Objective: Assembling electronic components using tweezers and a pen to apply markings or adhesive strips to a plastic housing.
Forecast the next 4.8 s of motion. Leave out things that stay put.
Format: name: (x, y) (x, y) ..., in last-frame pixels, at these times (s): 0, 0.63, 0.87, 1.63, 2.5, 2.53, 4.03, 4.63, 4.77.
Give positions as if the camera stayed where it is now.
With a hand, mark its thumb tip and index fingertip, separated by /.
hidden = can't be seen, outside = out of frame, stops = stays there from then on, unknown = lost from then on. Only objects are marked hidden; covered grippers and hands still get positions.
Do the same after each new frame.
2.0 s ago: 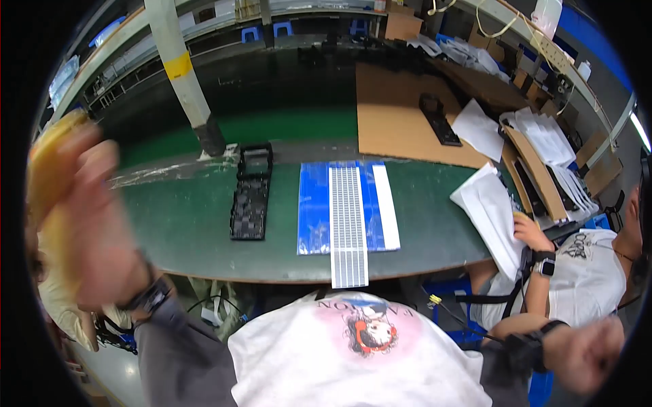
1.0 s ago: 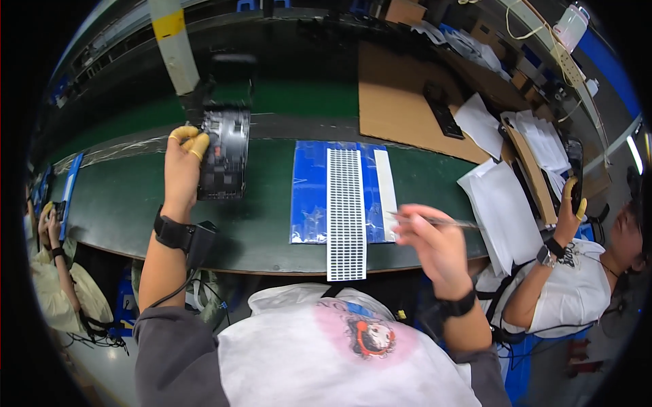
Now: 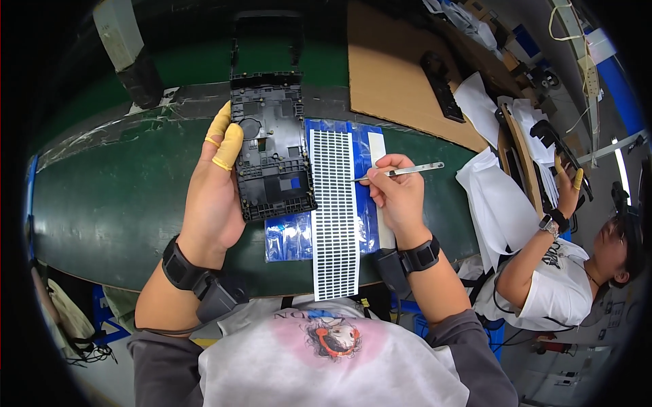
metal tweezers: (403, 171) (380, 190) (366, 185) (362, 177) (401, 175) (397, 175) (419, 149) (368, 179) (367, 175)
black plastic housing: (270, 120) (307, 136) (301, 138) (297, 136) (256, 111) (252, 110) (289, 146) (306, 157) (304, 157)
left hand: (237, 124)/(245, 101) (272, 142)/(281, 121) (269, 146)/(274, 123) (265, 141)/(273, 118) (240, 157)/(225, 96) (233, 147)/(220, 94) (254, 140)/(261, 124) (271, 152)/(282, 137) (270, 151)/(282, 137)
right hand: (372, 170)/(379, 162) (347, 199)/(354, 185) (336, 186)/(347, 166) (330, 181)/(340, 159) (381, 173)/(379, 168) (376, 174)/(373, 171) (413, 148)/(391, 133) (338, 181)/(348, 162) (338, 180)/(347, 159)

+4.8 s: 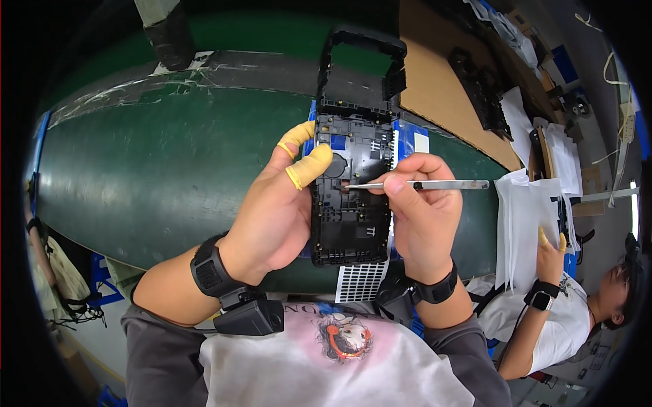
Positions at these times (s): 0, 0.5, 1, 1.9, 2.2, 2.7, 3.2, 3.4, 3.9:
metal tweezers: (420, 185) (412, 179) (457, 211) (498, 245) (476, 250) (472, 249) (477, 215) (442, 179) (441, 181)
black plastic housing: (356, 153) (352, 149) (353, 147) (330, 33) (327, 32) (321, 30) (311, 27) (303, 24) (303, 24)
black plastic housing: (468, 84) (468, 84) (468, 84) (468, 84) (468, 84) (514, 86) (320, 82) (340, 117) (342, 125)
left hand: (323, 142)/(333, 125) (322, 141)/(332, 124) (322, 139)/(332, 123) (329, 12)/(320, 10) (432, 44)/(420, 36) (428, 25)/(426, 20) (299, 46)/(333, 52) (307, 89)/(312, 69) (315, 102)/(315, 85)

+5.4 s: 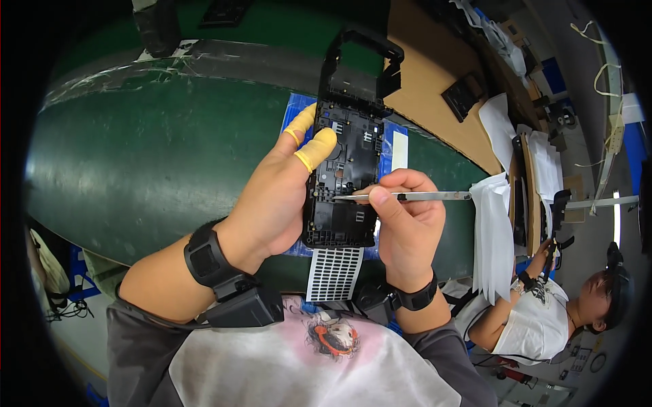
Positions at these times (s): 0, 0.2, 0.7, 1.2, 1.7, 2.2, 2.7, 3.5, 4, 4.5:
metal tweezers: (404, 196) (408, 196) (419, 162) (415, 171) (425, 175) (411, 178) (409, 175) (447, 186) (461, 253) (457, 262)
black plastic housing: (348, 144) (352, 145) (316, 87) (322, 114) (335, 130) (356, 155) (351, 152) (359, 151) (356, 86) hidden
left hand: (331, 129)/(338, 108) (341, 163)/(341, 111) (277, 106)/(270, 39) (282, 91)/(287, 75) (311, 107)/(316, 87) (333, 135)/(343, 114) (331, 134)/(343, 114) (332, 136)/(348, 113) (311, 93)/(328, 69) (432, 68)/(413, 57)
right hand: (379, 193)/(386, 176) (381, 192)/(390, 175) (396, 156)/(400, 148) (391, 165)/(394, 156) (412, 169)/(415, 157) (391, 169)/(399, 149) (386, 168)/(395, 147) (444, 175)/(445, 158) (460, 245)/(464, 239) (451, 255)/(456, 246)

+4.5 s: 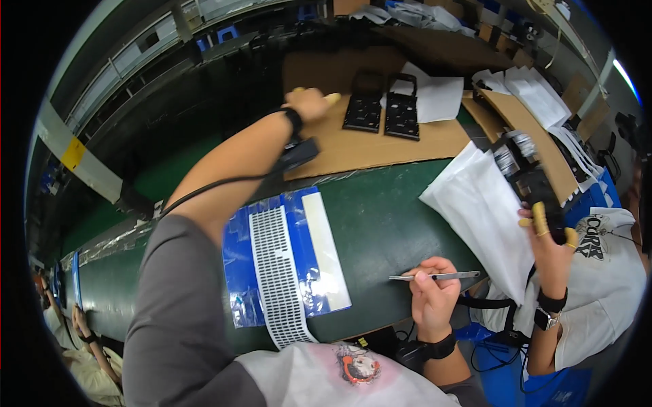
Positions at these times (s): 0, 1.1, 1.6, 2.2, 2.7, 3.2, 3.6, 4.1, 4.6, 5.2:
metal tweezers: (435, 277) (437, 274) (427, 272) (331, 238) (326, 236) (304, 264) (290, 278) (289, 279) (292, 279) (332, 240)
black plastic housing: (365, 104) (365, 104) (334, 119) (158, 254) (184, 248) (230, 255) (234, 266) (228, 268) (232, 267) (195, 256)
left hand: (333, 106)/(317, 108) (326, 92)/(319, 97) (327, 99)/(317, 100) (129, 216)/(139, 206) (162, 232)/(178, 223) (212, 241)/(226, 226) (218, 252)/(236, 231) (215, 252)/(234, 231) (236, 277)/(239, 235) (176, 239)/(193, 224)
right hand: (420, 275)/(427, 260) (420, 272)/(427, 260) (406, 272)/(412, 261) (306, 246)/(312, 238) (306, 241)/(310, 230) (293, 266)/(298, 243) (274, 282)/(279, 261) (274, 282)/(278, 262) (275, 283)/(279, 263) (313, 243)/(316, 232)

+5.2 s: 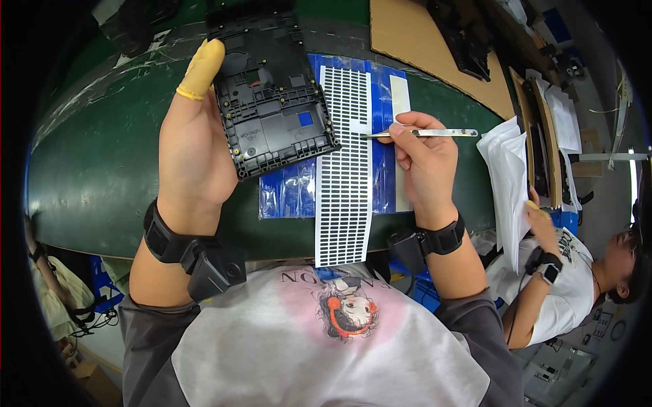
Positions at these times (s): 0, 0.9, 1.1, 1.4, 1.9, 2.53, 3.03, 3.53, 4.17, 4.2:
metal tweezers: (421, 133) (409, 138) (400, 136) (394, 135) (407, 124) (518, 214) (486, 213) (475, 213) (484, 199) (473, 191)
black plastic housing: (270, 76) (322, 113) (325, 110) (319, 110) (329, 94) outside outside stops
black plastic housing: (452, 41) (452, 41) (452, 41) (452, 41) (452, 41) (452, 41) (452, 41) (425, 2) (323, 29) (315, 39)
left hand: (206, 55)/(243, 41) (291, 90)/(305, 71) (291, 90)/(314, 70) (288, 90)/(308, 71) (323, 115)/(315, 70) outside (420, 41)/(430, 25) outside (291, 30)/(281, 15) (291, 37)/(279, 21)
right hand: (397, 127)/(400, 116) (386, 134)/(392, 107) (377, 131)/(382, 107) (369, 130)/(375, 106) (385, 116)/(387, 99) (513, 203)/(512, 188) (478, 205)/(478, 196) (464, 209)/(466, 198) (468, 191)/(466, 181) (460, 186)/(458, 175)

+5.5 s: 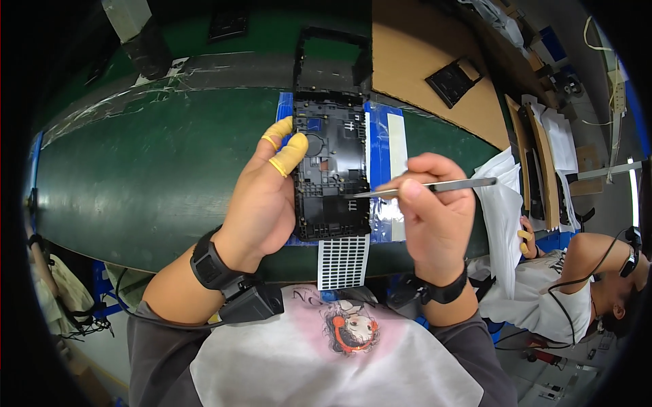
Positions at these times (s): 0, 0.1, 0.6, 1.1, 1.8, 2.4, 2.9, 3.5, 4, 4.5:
metal tweezers: (426, 187) (405, 188) (395, 188) (397, 188) (413, 166) (426, 168) (397, 167) (396, 167) (482, 194) (484, 243)
black plastic housing: (332, 140) (333, 144) (328, 142) (330, 141) (286, 117) (310, 136) (336, 148) (335, 148) (356, 139) hidden
left hand: (299, 133)/(313, 118) (300, 134)/(313, 119) (296, 134)/(311, 119) (307, 138)/(311, 117) (252, 102)/(255, 88) (286, 120)/(293, 103) (304, 132)/(316, 120) (305, 134)/(314, 122) (335, 151)/(336, 113) (374, 14)/(357, 2)
right hand: (409, 189)/(412, 163) (384, 186)/(386, 161) (366, 188)/(371, 163) (368, 188)/(372, 163) (389, 163)/(391, 152) (408, 162)/(407, 147) (369, 167)/(372, 145) (366, 166)/(370, 145) (468, 184)/(465, 168) (479, 234)/(477, 229)

